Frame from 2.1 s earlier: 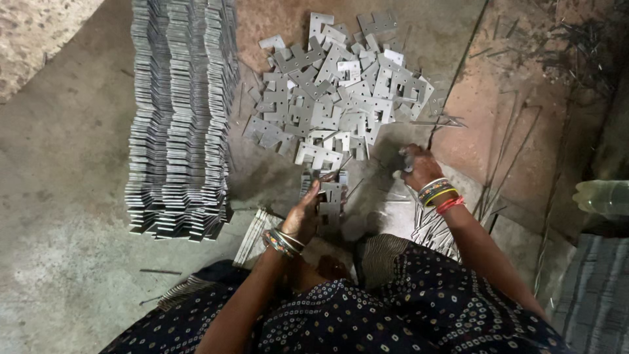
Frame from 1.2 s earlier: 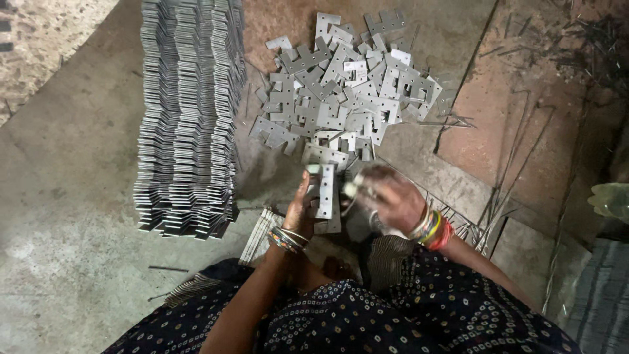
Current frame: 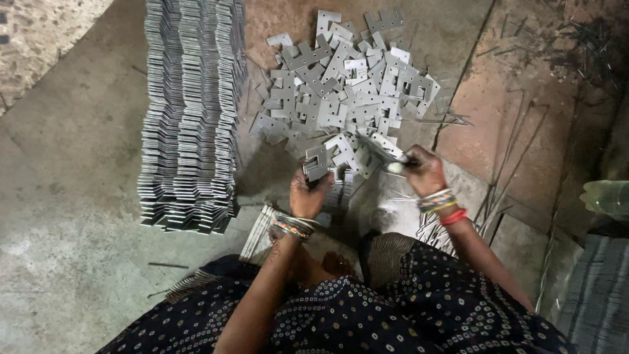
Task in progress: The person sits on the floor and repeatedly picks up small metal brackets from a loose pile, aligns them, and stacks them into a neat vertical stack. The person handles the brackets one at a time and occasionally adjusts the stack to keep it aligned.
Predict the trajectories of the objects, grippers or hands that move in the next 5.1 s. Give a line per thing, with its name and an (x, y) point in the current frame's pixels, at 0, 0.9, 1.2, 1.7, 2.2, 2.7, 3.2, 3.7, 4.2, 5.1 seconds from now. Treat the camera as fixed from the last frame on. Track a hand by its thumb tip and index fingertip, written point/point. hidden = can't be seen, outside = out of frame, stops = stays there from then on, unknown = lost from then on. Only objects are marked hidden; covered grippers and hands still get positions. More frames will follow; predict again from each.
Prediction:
bunch of notched metal brackets: (318, 165) (311, 193) (325, 187) (322, 190) (322, 189) (323, 184) (322, 189) (325, 191) stops
notched metal bracket: hidden hidden hidden hidden hidden (413, 158) (410, 161) (412, 163) (352, 203) hidden
left hand: (331, 177)/(322, 165) (300, 182)/(301, 183) (311, 167)/(330, 174) (310, 166)/(330, 176) (308, 164)/(337, 176) (314, 166)/(329, 170) (291, 164)/(336, 174) (305, 166)/(338, 177) (316, 171)/(340, 182) (319, 168)/(340, 177)
right hand: (400, 166)/(403, 162) (356, 148)/(362, 139) (371, 164)/(369, 144) (403, 158)/(402, 151) (381, 165)/(375, 150) (417, 174)/(417, 163) (410, 170)/(428, 155) (412, 172)/(421, 157) (380, 181)/(358, 154) (386, 184)/(385, 185)

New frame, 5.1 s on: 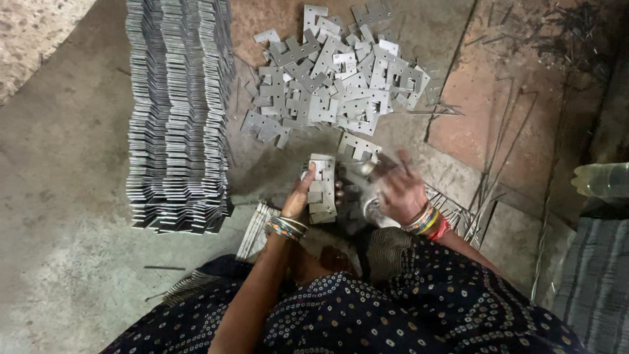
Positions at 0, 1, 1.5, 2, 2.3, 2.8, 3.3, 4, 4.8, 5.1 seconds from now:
bunch of notched metal brackets: (321, 188) (318, 191) (316, 187) (314, 196) (315, 196) (311, 198) (318, 193) (316, 189) (315, 186) (322, 186)
left hand: (311, 165)/(333, 174) (288, 163)/(323, 169) (289, 162)/(321, 169) (274, 167)/(322, 173) (275, 167)/(329, 174) (272, 172)/(320, 179) (294, 163)/(330, 175) (300, 164)/(330, 175) (306, 169)/(322, 173) (311, 171)/(316, 169)
right hand: (379, 179)/(378, 180) (361, 205)/(376, 183) (359, 201)/(363, 185) (368, 171)/(360, 156) (400, 171)/(396, 162) (355, 135)/(351, 110) (370, 159)/(369, 147) (387, 130)/(389, 118) (380, 143)/(376, 128) (365, 166)/(358, 145)

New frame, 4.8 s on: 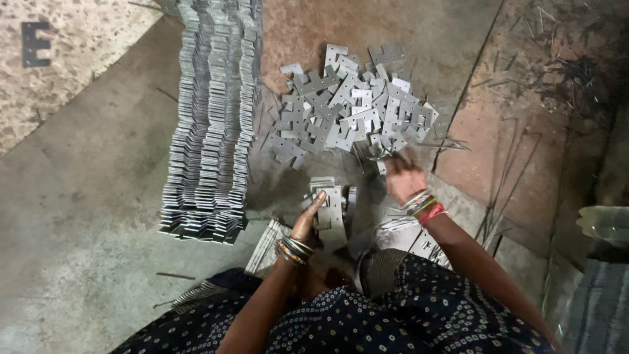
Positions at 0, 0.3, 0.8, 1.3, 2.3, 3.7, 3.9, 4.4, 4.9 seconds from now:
heap of thin metal pins: (429, 242) (429, 242) (429, 242) (429, 242) (429, 242) (429, 242) (429, 242) (445, 244) (439, 243)
left hand: (321, 194)/(336, 200) (325, 196)/(330, 195) (300, 189)/(329, 193) (296, 188)/(327, 192) (304, 193)/(326, 194) (318, 200)/(337, 202) (314, 195)/(335, 198) (305, 188)/(327, 189) (299, 186)/(323, 188)
right hand: (391, 173)/(388, 160) (377, 194)/(371, 175) (401, 210)/(396, 196) (389, 186)/(400, 165) (402, 180)/(391, 154) (404, 176)/(410, 154) (387, 192)/(395, 165) (380, 230)/(380, 219) (406, 184)/(411, 168)

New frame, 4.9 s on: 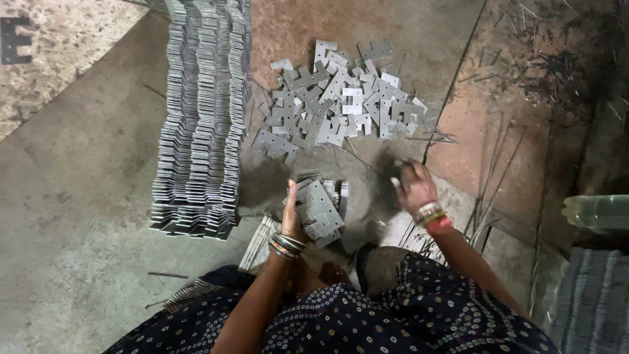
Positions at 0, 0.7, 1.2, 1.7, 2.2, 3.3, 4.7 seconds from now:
bunch of notched metal brackets: (318, 210) (318, 208) (322, 206) (323, 206) (324, 205) (379, 188) (391, 200)
heap of thin metal pins: (429, 238) (445, 239) (456, 241) stops
left hand: (289, 183)/(314, 185) (289, 180)/(311, 177) (304, 186)/(321, 185) (308, 186)/(324, 186) (308, 181)/(325, 183) (380, 205)/(387, 184) (372, 169)/(378, 170)
right hand: (396, 180)/(400, 164) (426, 221)/(431, 209) (392, 222)/(391, 206) (374, 212)/(382, 180) (378, 207)/(382, 188) (403, 209)/(431, 179) (382, 215)/(405, 185)

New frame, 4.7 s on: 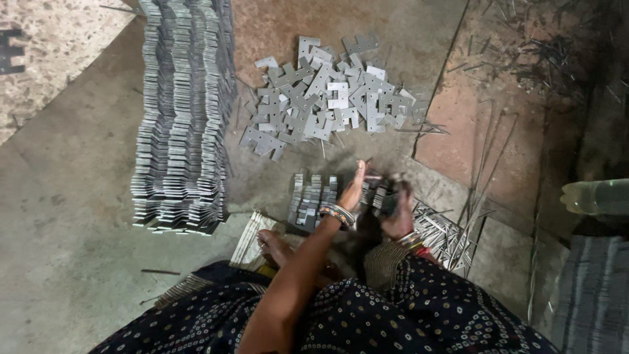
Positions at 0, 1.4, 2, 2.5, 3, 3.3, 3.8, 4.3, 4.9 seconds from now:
bunch of notched metal brackets: (380, 196) (381, 204) (376, 204) (370, 194) (367, 192) (335, 178) (305, 188) (303, 198) (304, 182)
short stack of metal brackets: (313, 199) (313, 199) (313, 199) (314, 201) (313, 228) (310, 235) (302, 229) (297, 230) (299, 207)
left hand: (360, 165)/(368, 165) (387, 233)/(375, 197) (375, 238)/(367, 201) (313, 196)/(326, 173) (312, 219)/(314, 208) (306, 232)/(315, 218) (306, 221)/(312, 201) (285, 222)/(292, 194) (299, 198)/(281, 165)
right hand: (371, 212)/(393, 181) (372, 221)/(394, 183) (382, 216)/(388, 184) (375, 215)/(384, 180) (373, 211)/(383, 178) (337, 196)/(351, 163) (321, 200)/(317, 174) (313, 236)/(318, 184) (317, 212)/(319, 164)

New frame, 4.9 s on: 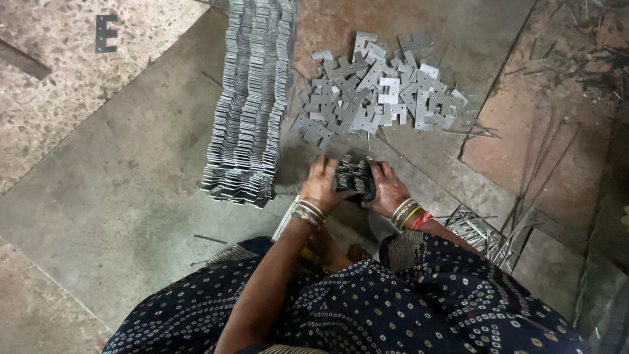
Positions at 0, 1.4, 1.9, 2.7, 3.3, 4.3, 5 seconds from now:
bunch of notched metal brackets: (354, 175) (361, 176) (364, 184) hidden hidden hidden hidden
short stack of metal brackets: (355, 189) (367, 185) (369, 189) (404, 183) stops
notched metal bracket: hidden hidden hidden hidden (329, 128) (362, 175) (353, 177)
loose pile of metal brackets: (378, 90) (378, 90) (378, 90) (378, 90) (389, 76) (396, 98) (396, 98)
left hand: (347, 190)/(334, 158) (344, 150)/(347, 154) (361, 166)/(354, 160) (315, 124)/(309, 121) (301, 131)/(302, 132) (359, 158)/(367, 162) (356, 162)/(361, 162)
right hand: (363, 205)/(370, 159) (357, 206)/(377, 154) (364, 207)/(374, 168) (374, 155)/(387, 120) (359, 146)/(360, 109) (394, 167)/(393, 151) (411, 165)/(401, 145)

